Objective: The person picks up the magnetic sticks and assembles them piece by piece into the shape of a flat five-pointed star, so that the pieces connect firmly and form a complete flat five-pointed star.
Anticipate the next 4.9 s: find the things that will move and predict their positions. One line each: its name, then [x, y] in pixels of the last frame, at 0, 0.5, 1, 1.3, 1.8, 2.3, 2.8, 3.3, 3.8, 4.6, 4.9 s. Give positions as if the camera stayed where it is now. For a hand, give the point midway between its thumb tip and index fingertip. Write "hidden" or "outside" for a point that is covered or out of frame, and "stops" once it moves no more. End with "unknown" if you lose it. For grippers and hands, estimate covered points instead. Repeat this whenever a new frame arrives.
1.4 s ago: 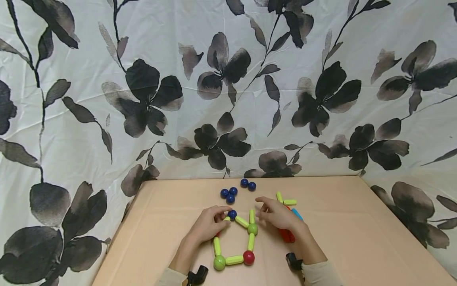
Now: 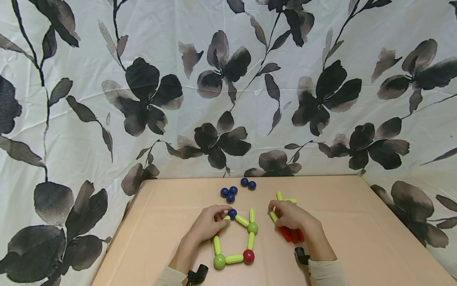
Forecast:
green magnetic stick: [274, 217] [276, 210] [255, 203] [243, 206] [241, 208] stops
blue magnetic ball: [252, 185] [252, 185] [252, 185] [252, 185] [252, 185] [252, 185] [252, 185] [252, 185] [252, 196] [252, 205] [252, 204]
right hand: [272, 220] [272, 216] [251, 205] [239, 207] [242, 204] [244, 206] [246, 204] [249, 185] [250, 197] [251, 204] [246, 225]

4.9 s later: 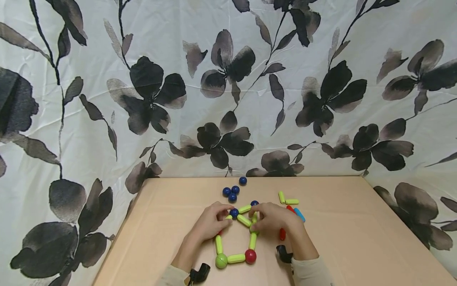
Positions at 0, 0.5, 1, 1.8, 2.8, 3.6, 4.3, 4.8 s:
magnetic stick and ball frame: [236, 240] [240, 240] [251, 243] [243, 235] stops
green magnetic stick: [255, 217] [249, 215] [243, 214] [224, 216] stops
green magnetic stick: [245, 209] [239, 210] [233, 216] [220, 229] stops
blue magnetic ball: [255, 204] [246, 203] [234, 207] [215, 215] stops
green magnetic stick: [282, 197] [282, 197] [282, 197] [282, 197] [280, 197] [270, 197] [253, 208] [253, 209]
left hand: [232, 216] [234, 219] [235, 227] [228, 216] [226, 219] stops
right hand: [249, 224] [245, 224] [257, 231] [255, 211] [276, 200] [266, 197] [248, 207] [249, 208]

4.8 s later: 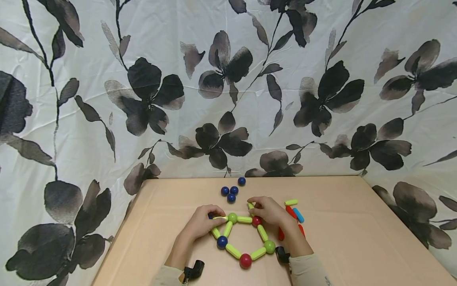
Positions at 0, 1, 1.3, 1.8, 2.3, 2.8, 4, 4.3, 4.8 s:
green magnetic stick: [291, 202] hidden hidden [289, 201] [287, 204] [288, 191] [239, 202] [238, 208] [239, 210]
right hand: [247, 208] [275, 192] [281, 193] [283, 203] [284, 207] [284, 191] [242, 203] stops

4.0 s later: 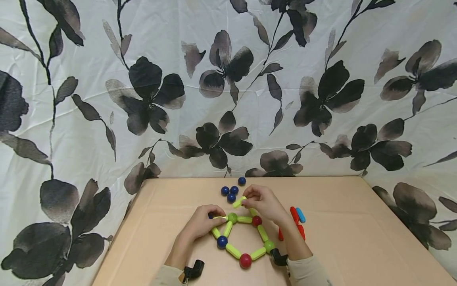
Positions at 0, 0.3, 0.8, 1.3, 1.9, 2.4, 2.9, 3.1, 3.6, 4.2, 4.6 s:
blue magnetic ball: [231, 198] [231, 198] [231, 198] [231, 198] [231, 198] [231, 198] [231, 198] [231, 198] [232, 200] [244, 200] [244, 200]
right hand: [242, 202] [240, 205] [241, 206] [241, 207] [244, 208] [242, 203] [233, 201] [230, 200] [228, 202] [241, 202] [243, 199]

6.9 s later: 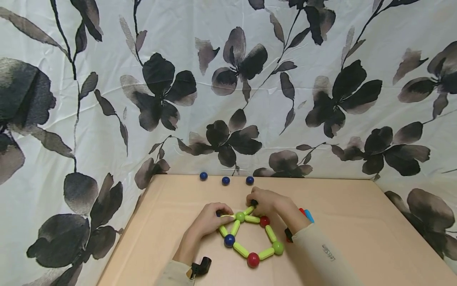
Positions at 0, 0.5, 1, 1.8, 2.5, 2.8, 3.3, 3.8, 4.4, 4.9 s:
green magnetic stick: [228, 216] [229, 216] [228, 216] [228, 216] [228, 216] [229, 216] [229, 216] [229, 216] [228, 217] [221, 239]
green magnetic stick: [224, 231] [224, 231] [224, 231] [224, 231] [224, 231] [224, 231] [224, 231] [224, 231] [224, 231] [228, 252]
blue magnetic ball: [219, 214] [219, 213] [219, 214] [218, 214] [219, 213] [219, 213] [219, 213] [219, 214] [218, 214] [213, 252]
green magnetic stick: [261, 216] [261, 216] [261, 216] [261, 216] [261, 216] [261, 216] [261, 216] [261, 216] [261, 216] [238, 210]
green magnetic stick: [248, 211] [248, 211] [248, 211] [248, 211] [248, 211] [248, 211] [248, 211] [248, 211] [248, 211] [228, 214]
blue magnetic ball: [254, 203] [255, 202] [255, 201] [255, 202] [259, 203] [259, 203] [258, 201] [258, 206] [255, 202] [227, 204]
right hand: [249, 213] [249, 210] [249, 212] [248, 213] [249, 214] [250, 212] [250, 210] [252, 209] [260, 228] [261, 221]

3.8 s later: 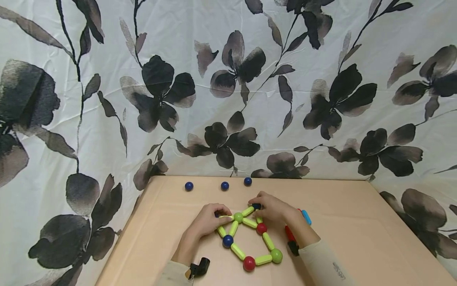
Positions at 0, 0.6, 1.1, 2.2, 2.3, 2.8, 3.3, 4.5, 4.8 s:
green magnetic stick: [227, 217] [226, 217] [219, 239] [222, 258] stops
green magnetic stick: [222, 232] [222, 232] [226, 253] [236, 267] stops
blue magnetic ball: [217, 214] [216, 214] [211, 253] [222, 275] stops
green magnetic stick: [259, 219] [259, 219] [236, 210] [228, 218] stops
green magnetic stick: [248, 211] [248, 211] [226, 215] [217, 233] stops
blue magnetic ball: [256, 207] [253, 203] [225, 204] [215, 217] stops
red magnetic stick: hidden hidden hidden hidden hidden [297, 224] [294, 223] [274, 197] [251, 201]
right hand: [250, 210] [258, 229] [258, 222] [252, 218] [254, 215] [284, 214] [292, 224] [271, 198] [248, 199]

